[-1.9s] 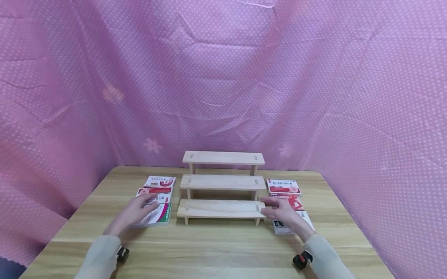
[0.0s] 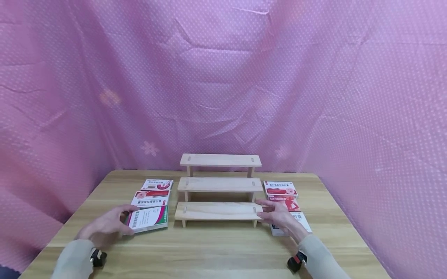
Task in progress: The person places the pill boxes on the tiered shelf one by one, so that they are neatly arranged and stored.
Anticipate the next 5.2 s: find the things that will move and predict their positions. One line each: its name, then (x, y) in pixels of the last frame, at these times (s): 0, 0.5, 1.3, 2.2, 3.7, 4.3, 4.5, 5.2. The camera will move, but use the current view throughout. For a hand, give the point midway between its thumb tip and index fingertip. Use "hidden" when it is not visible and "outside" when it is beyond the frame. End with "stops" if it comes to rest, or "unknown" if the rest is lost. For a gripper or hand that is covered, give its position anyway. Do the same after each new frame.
white pill box with magenta and green end: (148, 219) (154, 200) (170, 178) (201, 159) (235, 155) stops
left hand: (133, 220) (139, 204) (155, 185) (186, 164) (221, 156) stops

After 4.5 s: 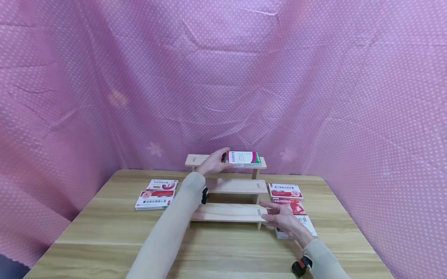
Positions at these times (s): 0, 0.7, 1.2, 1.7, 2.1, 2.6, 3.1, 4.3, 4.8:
left hand: (229, 156) (227, 156) (216, 160) (205, 161) (194, 166) (179, 178) (165, 188) (147, 201) (147, 203)

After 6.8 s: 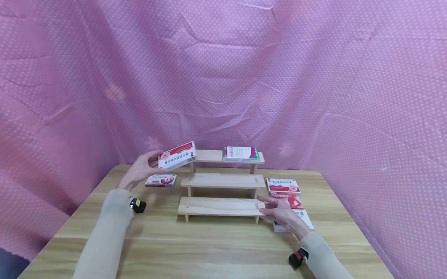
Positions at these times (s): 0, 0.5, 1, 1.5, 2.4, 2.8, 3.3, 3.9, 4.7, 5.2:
red and white pill box: (177, 156) (190, 153) (198, 149) (204, 151) stops
left hand: (163, 161) (175, 156) (185, 152) (189, 151) (190, 149) (189, 149) (184, 152) (174, 162) (156, 176) (155, 182)

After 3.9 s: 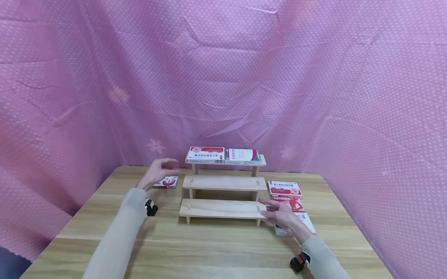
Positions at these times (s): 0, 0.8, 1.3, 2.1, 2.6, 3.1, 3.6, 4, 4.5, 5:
small white pill box with magenta rings: (164, 181) (164, 181) (164, 183) (164, 186) (166, 188) (163, 178) (165, 177) (174, 177) (186, 175) (196, 177)
left hand: (176, 167) (157, 181) (156, 188) (156, 188) (154, 192) (150, 184) (151, 183) (160, 182) (172, 180) (182, 180)

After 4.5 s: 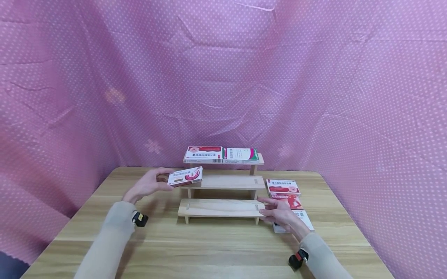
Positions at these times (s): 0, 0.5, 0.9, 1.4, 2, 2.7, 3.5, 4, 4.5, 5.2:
small white pill box with magenta rings: (185, 176) (195, 177) (201, 179) stops
left hand: (171, 180) (181, 180) (186, 180) (188, 179) (189, 179) (189, 177) (188, 178) (187, 178) (182, 182) (179, 200)
right hand: (255, 204) (255, 204) (256, 204) (255, 204) (256, 204) (256, 204) (256, 204) (258, 206) (273, 208) (295, 214)

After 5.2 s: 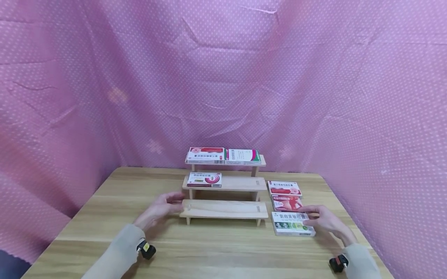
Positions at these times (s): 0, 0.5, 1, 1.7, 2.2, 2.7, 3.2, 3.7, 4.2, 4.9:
white pill box with green pictures: (293, 223) (291, 224) (289, 227) (280, 207) (273, 194) (256, 184) (248, 181) (244, 181) stops
right hand: (297, 216) (298, 221) (297, 227) unknown

